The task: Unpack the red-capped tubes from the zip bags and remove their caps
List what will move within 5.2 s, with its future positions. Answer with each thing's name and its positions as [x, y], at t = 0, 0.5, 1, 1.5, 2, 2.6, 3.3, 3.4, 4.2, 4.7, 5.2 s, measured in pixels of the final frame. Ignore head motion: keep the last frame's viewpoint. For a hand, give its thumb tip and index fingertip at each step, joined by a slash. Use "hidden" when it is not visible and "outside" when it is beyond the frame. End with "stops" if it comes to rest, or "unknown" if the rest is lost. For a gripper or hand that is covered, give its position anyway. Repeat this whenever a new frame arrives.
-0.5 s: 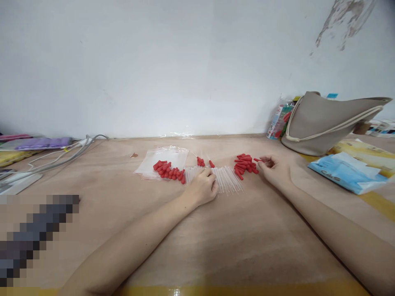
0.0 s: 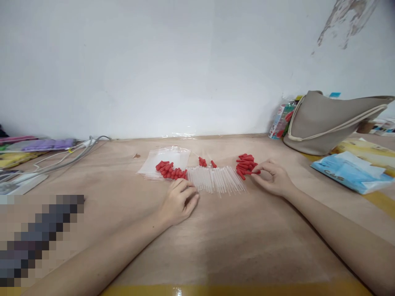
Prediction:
clear plastic tube: [211, 159] [211, 159] [211, 159] [209, 146] [210, 197] [208, 203] [208, 204] [209, 205] [206, 171] [212, 178] hidden
red tube cap: [214, 164] [214, 164] [214, 164] [217, 155] [219, 198] [216, 203] [218, 205] [224, 199] [260, 164] [250, 175] [249, 175]
left hand: [198, 195]/[200, 192] [196, 196]/[201, 188] [196, 196]/[202, 189] [196, 196]/[201, 188] [207, 200]/[210, 193] [206, 203]/[207, 203] [202, 207]/[206, 204] [202, 207]/[206, 204] [205, 173]/[208, 176] [224, 187]/[220, 180] [220, 207]/[220, 179]
right hand: [254, 174]/[254, 173] [251, 176]/[252, 175] [223, 161]/[225, 163] [216, 155]/[219, 158] [222, 198]/[219, 196] [220, 203]/[218, 200] [225, 207]/[217, 204] [226, 208]/[217, 205] [261, 168]/[260, 163] [252, 177]/[250, 178] [253, 178]/[252, 179]

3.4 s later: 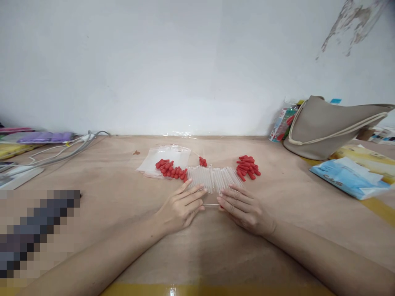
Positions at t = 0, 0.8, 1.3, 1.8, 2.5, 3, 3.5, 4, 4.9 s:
clear plastic tube: [209, 205] [207, 171] [213, 178] hidden hidden hidden hidden hidden hidden
red tube cap: [225, 200] [261, 166] [250, 176] [250, 176] hidden hidden hidden hidden hidden
red-capped clear tube: hidden hidden hidden hidden hidden [200, 159] [196, 156] [216, 177] [209, 204]
left hand: [202, 207]/[205, 204] [206, 173]/[208, 176] [224, 188]/[220, 180] [219, 208]/[220, 180] [199, 200]/[204, 188] [194, 200]/[199, 193] [194, 201]/[198, 194] [196, 197]/[201, 179] [203, 206]/[206, 205]
right hand: [225, 209]/[217, 205] [262, 169]/[261, 165] [252, 178]/[250, 179] [252, 179]/[251, 181] [242, 166]/[241, 169] [200, 159]/[204, 161] [200, 160]/[203, 159] [222, 179]/[224, 179] [215, 205]/[211, 202]

